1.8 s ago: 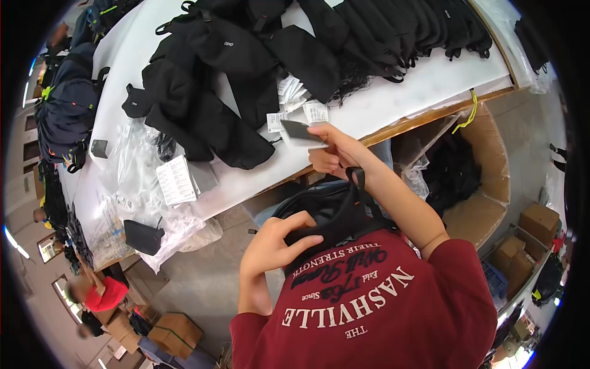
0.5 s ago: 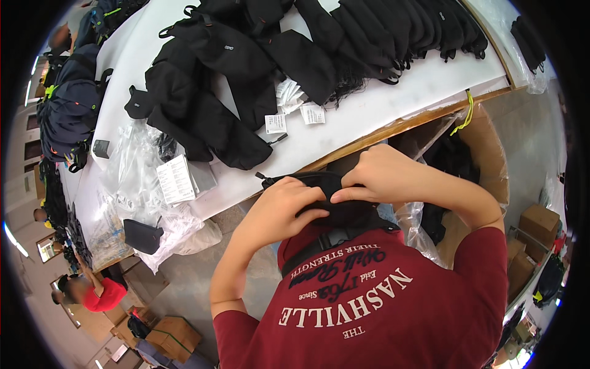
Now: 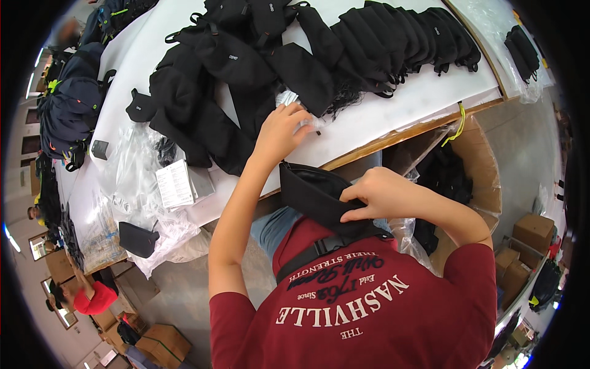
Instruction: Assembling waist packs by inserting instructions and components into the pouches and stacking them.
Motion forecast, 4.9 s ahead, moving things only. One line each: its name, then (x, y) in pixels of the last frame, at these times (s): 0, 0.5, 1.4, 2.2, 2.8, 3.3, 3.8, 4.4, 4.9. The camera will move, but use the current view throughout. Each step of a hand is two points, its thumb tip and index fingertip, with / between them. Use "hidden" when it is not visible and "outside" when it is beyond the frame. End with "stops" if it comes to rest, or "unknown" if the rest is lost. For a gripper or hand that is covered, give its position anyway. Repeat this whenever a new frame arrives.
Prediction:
black zip pouch: (321, 196) (300, 164) (271, 166) (291, 162) (262, 162) (256, 162) (266, 158) (276, 165) (280, 173)
left hand: (311, 129)/(309, 117) (291, 162)/(278, 131) (262, 173)/(267, 154) (297, 166)/(294, 153) (255, 158)/(260, 148) (246, 155)/(262, 159) (249, 163)/(266, 148) (260, 182)/(227, 156) (273, 205)/(267, 173)
right hand: (348, 219)/(354, 205) (347, 189)/(349, 180) (314, 146)/(292, 140) (318, 126)/(317, 120) (307, 185)/(308, 183) (297, 201)/(299, 198) (314, 187)/(283, 171) (326, 179)/(300, 139) (364, 169)/(335, 159)

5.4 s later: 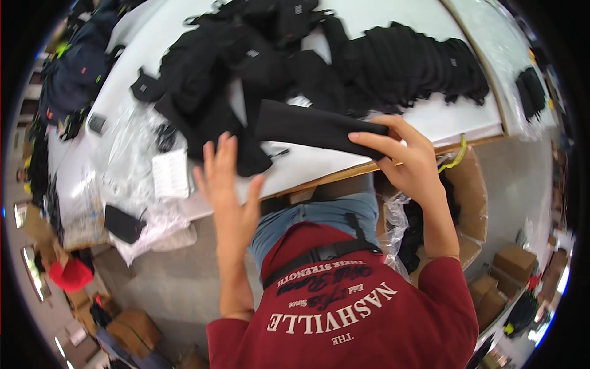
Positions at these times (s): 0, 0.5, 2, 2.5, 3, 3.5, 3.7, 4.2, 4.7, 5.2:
black zip pouch: (318, 128) (461, 52) (452, 51) stops
black zip pouch: (230, 134) (230, 134) (230, 134) (230, 134) (230, 134) (230, 134) (230, 134) (230, 134) (224, 136) (219, 141)
dark hang tag booklet: hidden hidden (160, 185) (195, 205) (268, 205) (291, 195) (294, 196) (295, 225) (296, 190) (298, 199)
thin black tag string: hidden hidden (338, 140) (377, 141) (372, 134) (316, 180) (344, 154) (303, 207) (302, 196) (310, 181)
left hand: (260, 175)/(232, 141) (212, 186)/(195, 166) (150, 185)/(143, 189) (184, 199)/(173, 184) (283, 216)/(278, 188) (301, 194)/(296, 177) (301, 194)/(296, 182) (294, 201)/(299, 204) (271, 178)/(268, 166) (216, 168)/(206, 154)
right hand: (380, 152)/(358, 136) (457, 71)/(465, 58) (354, 124)/(359, 120) (398, 133)/(407, 123) (348, 163)/(352, 157) (314, 193)/(320, 185) (314, 187)/(320, 182) (307, 209)/(310, 201) (306, 204)/(309, 200) (313, 197)/(318, 196)

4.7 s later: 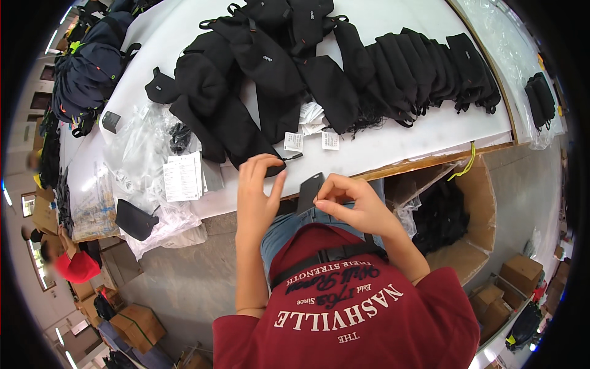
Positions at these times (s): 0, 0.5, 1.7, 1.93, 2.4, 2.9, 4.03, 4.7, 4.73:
black zip pouch: (243, 137) (238, 141) (282, 147) (279, 148) (283, 149) stops
dark hang tag booklet: (311, 192) (312, 202) (305, 198) (304, 197) (315, 185) (314, 185) (313, 186) (331, 200) (331, 200)
thin black tag string: (316, 198) (325, 184) (301, 195) (305, 190) (314, 199) (318, 193) (317, 192) hidden hidden
left hand: (287, 179)/(285, 168) (235, 167)/(226, 153) (300, 203)/(295, 197) (291, 199)/(288, 197) (301, 206)/(302, 204) (313, 199)/(313, 197) (315, 196)/(314, 196) (335, 222)/(330, 219) (337, 223)/(332, 220)
right hand: (320, 207)/(323, 203) (327, 200)/(332, 199) (312, 207)/(310, 200) (316, 200)/(318, 192) (328, 187)/(333, 182) (321, 187)/(326, 193) (321, 184)/(326, 192) (329, 149)/(318, 148) (324, 151)/(314, 151)

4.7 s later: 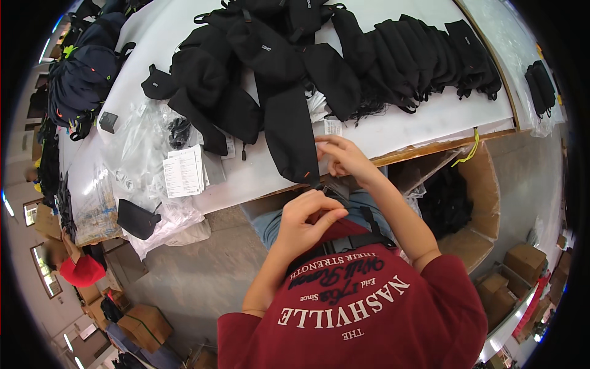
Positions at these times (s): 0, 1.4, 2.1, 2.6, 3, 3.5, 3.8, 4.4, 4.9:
black zip pouch: (290, 136) (302, 177) (308, 183) (270, 177) (264, 180) (317, 207) (321, 213) (326, 209) (331, 191)
dark hang tag booklet: (336, 188) hidden (346, 185) (350, 190) (373, 136) (330, 135) (322, 150) (353, 114) (332, 161)
thin black tag string: hidden hidden hidden (313, 176) (318, 163) (329, 175) (335, 182) (354, 160) hidden
left hand: (343, 212)/(337, 209) (296, 195)/(302, 186) (301, 199)/(289, 196) (260, 193)/(253, 192) (256, 197)/(248, 196) (306, 231)/(301, 219) (312, 238)/(308, 224) (319, 234)/(324, 225) (304, 212)/(305, 202)
right hand: (326, 138)/(316, 139) (335, 178)/(339, 173) (332, 206)/(321, 154) (339, 216)/(328, 166) (367, 144)/(360, 138) (339, 129)/(325, 139) (329, 147)/(332, 175) (354, 120)/(362, 138) (348, 170)/(368, 169)

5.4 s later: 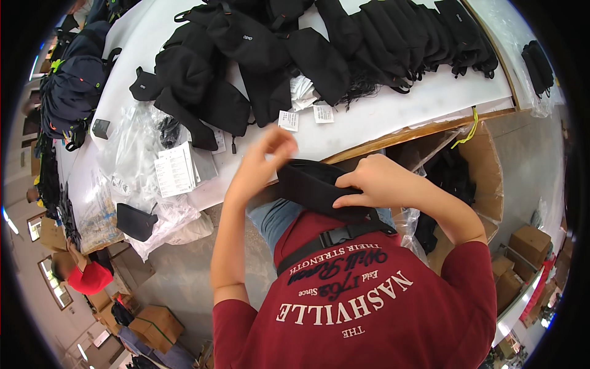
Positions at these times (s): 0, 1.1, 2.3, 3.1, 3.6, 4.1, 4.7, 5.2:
black zip pouch: (320, 187) (298, 139) (265, 152) (305, 159) (271, 147) (294, 150) (331, 160) (457, 24)
left hand: (295, 153)/(288, 154) (269, 150)/(248, 130) (255, 156)/(264, 141) (315, 167)/(309, 149) (253, 138)/(275, 143) (262, 151)/(274, 136) (268, 188)/(272, 162) (206, 159)/(208, 146)
right hand: (337, 206)/(349, 193) (332, 164)/(336, 153) (328, 160)/(325, 160) (329, 105)/(333, 96) (313, 192)/(321, 186) (327, 165)/(299, 148) (362, 148)/(352, 129) (461, 44)/(473, 37)

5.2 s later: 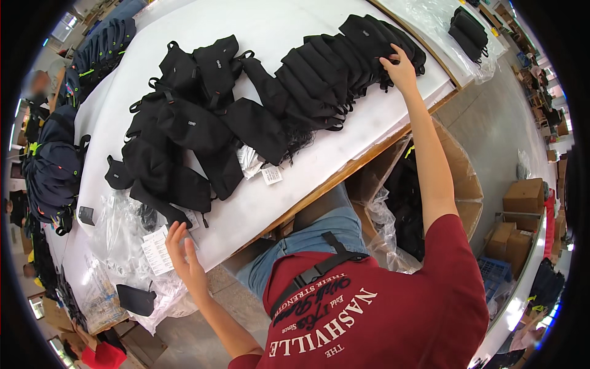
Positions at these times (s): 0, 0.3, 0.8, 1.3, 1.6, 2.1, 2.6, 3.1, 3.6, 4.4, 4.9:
dark hang tag booklet: hidden (161, 245) (160, 251) (158, 252) (155, 263) (221, 262) (247, 242) (263, 235) (267, 237) (276, 236) (289, 218)
thin black tag string: hidden hidden (314, 140) (341, 137) (345, 142) (331, 100) (305, 162) (273, 219) (276, 225) (271, 220) (296, 215)
left hand: (183, 239)/(182, 227) (162, 244)/(148, 239) (154, 247)/(139, 248) (151, 250)/(137, 255) (143, 261)/(142, 270) (224, 256)/(211, 242) (259, 238)/(248, 224) (270, 228)/(263, 228) (269, 239)/(267, 236) (242, 168)/(242, 165) (242, 142)/(234, 149)
right hand: (379, 56)/(388, 42) (352, 100)/(356, 91) (319, 140)/(324, 138) (351, 139)/(356, 131) (345, 144)/(347, 141) (329, 96)/(329, 98) (305, 150)/(304, 149) (280, 223)/(278, 214) (279, 227)/(277, 218) (281, 229)/(286, 228) (296, 222)/(300, 221)

